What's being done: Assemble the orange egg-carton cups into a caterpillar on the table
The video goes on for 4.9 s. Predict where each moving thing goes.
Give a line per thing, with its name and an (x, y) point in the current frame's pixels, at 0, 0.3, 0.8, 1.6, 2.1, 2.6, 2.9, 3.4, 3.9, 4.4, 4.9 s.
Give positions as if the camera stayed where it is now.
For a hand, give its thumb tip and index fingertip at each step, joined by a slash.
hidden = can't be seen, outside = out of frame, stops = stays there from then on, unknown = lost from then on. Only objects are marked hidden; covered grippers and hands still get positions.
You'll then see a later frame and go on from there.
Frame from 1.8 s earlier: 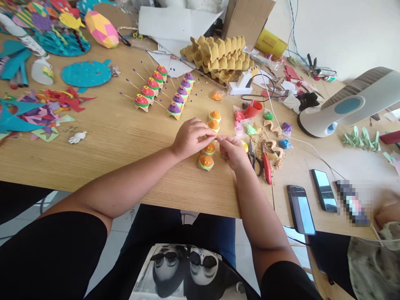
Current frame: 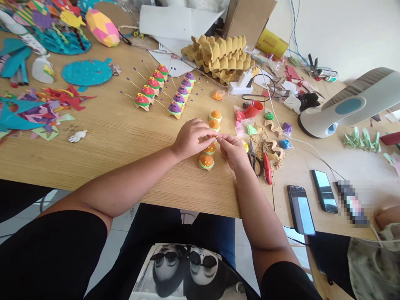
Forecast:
left hand: (215, 137)/(218, 136) (215, 136)/(217, 136) (215, 136)/(216, 135) (216, 136)/(216, 135) (207, 129)/(213, 126) (208, 133)/(215, 130) (208, 133)/(215, 130) (208, 134)/(215, 131) (211, 135)/(215, 131) (212, 135)/(213, 133) (210, 132)/(213, 131)

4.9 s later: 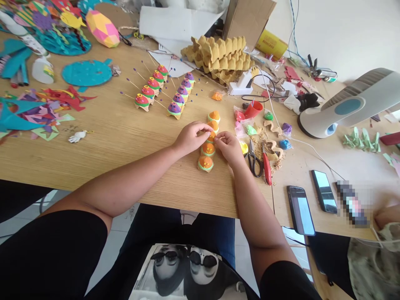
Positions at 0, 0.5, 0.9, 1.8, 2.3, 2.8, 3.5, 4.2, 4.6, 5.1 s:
small piece of yellow clay: (214, 138) (214, 138) (214, 137) (214, 137) (214, 137) (217, 134) (219, 130) (216, 137) (216, 136) (215, 131)
left hand: (209, 133)/(213, 131) (211, 134)/(213, 132) (211, 135)/(213, 132) (211, 133)/(213, 132) (212, 134)/(213, 133) (211, 135)/(213, 132) (210, 128)/(213, 127) (217, 137)/(216, 137) (216, 136)/(214, 138) (214, 131)/(213, 132)
right hand: (213, 139)/(216, 141) (213, 138)/(216, 141) (214, 138)/(217, 140) (213, 136)/(217, 140) (212, 134)/(217, 140) (216, 132)/(217, 139) (231, 125)/(230, 127) (217, 134)/(217, 121) (215, 134)/(213, 123) (230, 130)/(228, 126)

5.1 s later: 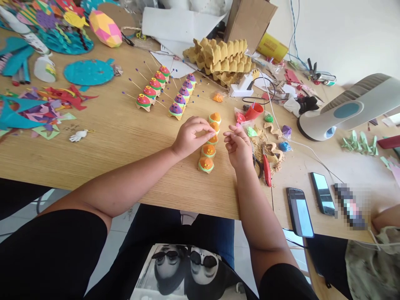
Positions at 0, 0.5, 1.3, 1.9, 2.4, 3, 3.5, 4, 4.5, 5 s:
left hand: (215, 132)/(214, 133) (217, 137)/(219, 135) (212, 130)/(216, 128) (217, 137)/(219, 133) (218, 139)/(217, 138) (218, 140)/(218, 138) (216, 138)/(216, 138) (217, 138)/(216, 138) (218, 139)/(217, 137) (218, 140)/(221, 138)
right hand: (231, 131)/(229, 127) (220, 134)/(219, 142) (223, 134)/(220, 140) (225, 132)/(219, 145) (223, 133)/(218, 147) (218, 137)/(218, 148) (229, 134)/(227, 135) (229, 133)/(230, 130) (225, 135)/(228, 132) (222, 135)/(221, 143)

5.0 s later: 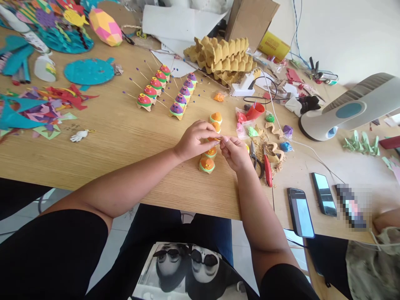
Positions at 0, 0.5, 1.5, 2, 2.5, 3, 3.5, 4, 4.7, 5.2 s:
left hand: (219, 141)/(222, 138) (212, 134)/(219, 131) (209, 130)/(215, 127) (209, 130)/(215, 129) (210, 131)/(216, 131) (211, 132)/(216, 132) (219, 141)/(219, 137) (217, 136)/(216, 136) stops

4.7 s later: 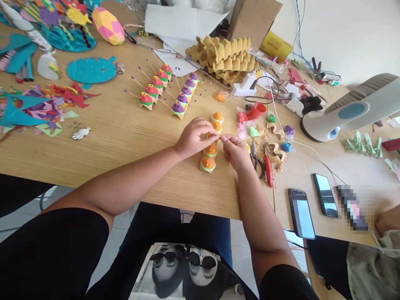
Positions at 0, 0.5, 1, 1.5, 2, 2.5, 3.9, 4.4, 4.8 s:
right hand: (222, 136)/(219, 139) (222, 136)/(222, 139) (221, 136)/(221, 140) (221, 136)/(221, 140) (219, 137)/(220, 141) (219, 137)/(220, 141) (224, 134)/(221, 137) (219, 137)/(220, 142) (234, 131)/(232, 136)

